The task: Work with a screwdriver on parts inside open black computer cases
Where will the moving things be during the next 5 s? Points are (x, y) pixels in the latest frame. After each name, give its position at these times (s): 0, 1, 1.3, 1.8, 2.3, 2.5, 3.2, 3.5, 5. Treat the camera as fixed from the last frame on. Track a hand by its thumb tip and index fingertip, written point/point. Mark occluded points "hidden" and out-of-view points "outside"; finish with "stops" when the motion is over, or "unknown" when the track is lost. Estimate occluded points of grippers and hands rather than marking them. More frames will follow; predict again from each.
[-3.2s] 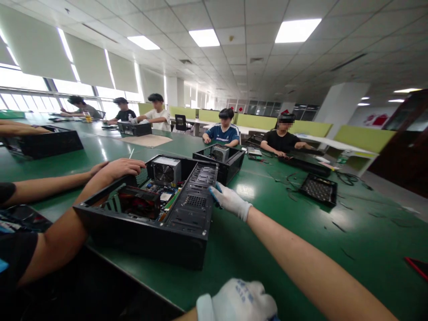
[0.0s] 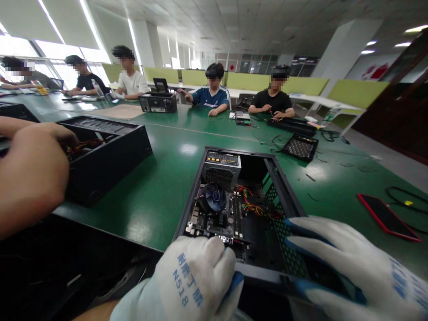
black computer case with dark motherboard: (242, 217) (245, 217) (246, 218) (246, 217) (247, 218) (250, 217) (250, 223) stops
dark blue CPU cooler fan: (215, 196) (239, 191) (247, 190) (248, 187) (252, 184) (257, 184) (269, 186) stops
left hand: (237, 274)/(228, 271) (235, 271)/(227, 272) (235, 271)/(229, 270) (235, 272)/(227, 271) (232, 270)/(225, 272) (232, 268)/(229, 268) (224, 208)/(228, 197) (217, 208)/(225, 196) (218, 203)/(221, 198)

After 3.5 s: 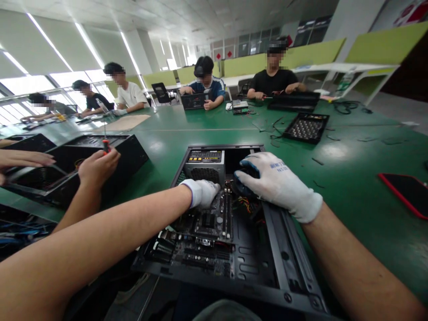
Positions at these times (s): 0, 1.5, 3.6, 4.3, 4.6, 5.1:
black computer case with dark motherboard: (226, 223) (226, 223) (143, 192) (86, 173) stops
black computer case with green motherboard: (193, 101) (193, 101) (193, 101) (209, 133) (210, 134) (218, 159)
dark blue CPU cooler fan: (245, 180) (246, 181) hidden (97, 162) hidden hidden
left hand: (206, 208)/(216, 194) (208, 202)/(213, 196) (204, 266)/(202, 266) (186, 231)/(189, 233) stops
right hand: (237, 173)/(241, 165) (238, 174)/(242, 168) (160, 172)/(177, 155) (199, 140)/(201, 131) (202, 139)/(204, 132) (200, 161)/(212, 163)

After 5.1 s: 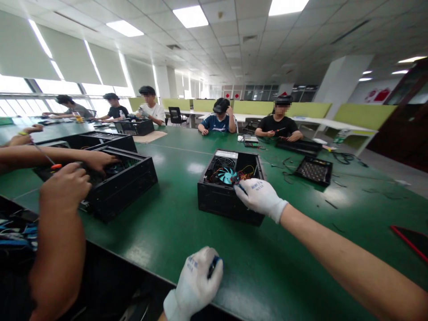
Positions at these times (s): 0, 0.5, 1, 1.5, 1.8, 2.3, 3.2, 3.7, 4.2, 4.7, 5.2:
black computer case with green motherboard: (231, 185) (264, 233) (276, 254) (285, 260) (281, 255) (278, 254) (279, 253) stops
turquoise CPU cooler fan: (227, 176) (227, 176) (227, 176) (243, 230) (245, 228) (254, 220) (268, 214) (265, 208) (271, 213) (268, 213) (265, 205)
left hand: (217, 259)/(218, 264) (249, 265)/(242, 269) (275, 318)/outside (274, 315)/outside (276, 318)/outside (276, 313)/outside (275, 315)/outside (274, 315)/outside (274, 310)/outside (272, 316)/outside (269, 309)/(259, 317)
right hand: (236, 187)/(242, 190) (285, 281)/(296, 289) (280, 285)/(281, 269) (243, 255)/(245, 208) (244, 251)/(249, 214) (255, 242)/(259, 213) (274, 233)/(267, 206) (264, 219)/(266, 208) (283, 225)/(273, 200) (281, 227)/(279, 215) (278, 215)/(272, 215)

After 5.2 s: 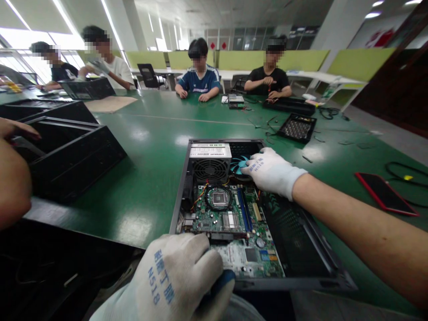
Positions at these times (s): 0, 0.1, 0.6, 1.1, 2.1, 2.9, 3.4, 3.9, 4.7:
turquoise CPU cooler fan: (241, 167) (242, 166) (243, 172) (245, 173) (239, 174) stops
left hand: (223, 268)/(212, 276) (224, 269)/(212, 277) (223, 272)/(213, 280) (230, 255)/(230, 253) (218, 201)/(220, 190) (222, 199)/(225, 188) (219, 201)/(222, 189) (219, 201)/(223, 190) (219, 206)/(224, 189)
right hand: (253, 175)/(248, 176) (252, 176)/(248, 177) (252, 180)/(248, 172) (253, 172)/(250, 164) (249, 173)/(245, 166) stops

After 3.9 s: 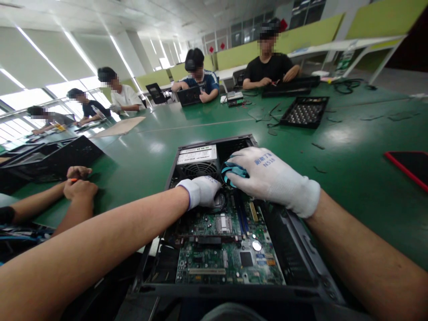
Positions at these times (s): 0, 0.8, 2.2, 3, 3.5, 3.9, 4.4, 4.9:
black computer case with green motherboard: (225, 221) (225, 221) hidden (57, 181) stops
black computer case with copper heatsink: (190, 95) (190, 95) (190, 95) (190, 95) (190, 95) (190, 95) (190, 141) (198, 169)
turquoise CPU cooler fan: (235, 174) (235, 173) (51, 167) (51, 167) (51, 167) (51, 167) (51, 167) hidden

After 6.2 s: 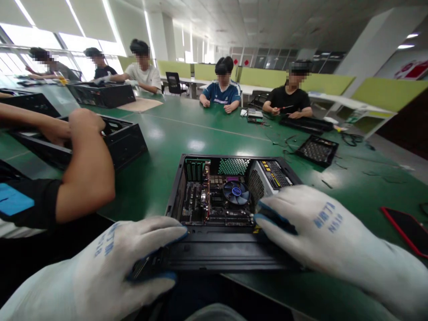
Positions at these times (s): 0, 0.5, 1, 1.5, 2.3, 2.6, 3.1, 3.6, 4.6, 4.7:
black computer case with copper heatsink: (234, 212) (237, 213) (236, 213) (240, 214) (255, 217) stops
dark blue CPU cooler fan: (235, 193) (233, 193) (236, 215) (240, 228) stops
left hand: (162, 273)/(181, 229) (175, 274)/(185, 230) (175, 272)/(188, 230) (170, 267)/(183, 227) (240, 202)/(242, 195) (234, 205)/(239, 195) (236, 199)/(238, 194) (239, 203)/(241, 192) (237, 205)/(238, 196) (238, 205)/(238, 196)
right hand: (256, 222)/(263, 210) (232, 207)/(229, 185) (238, 234)/(232, 205) (240, 223)/(242, 209) (286, 196)/(276, 190) (286, 198)/(276, 190) (284, 200)/(273, 191) stops

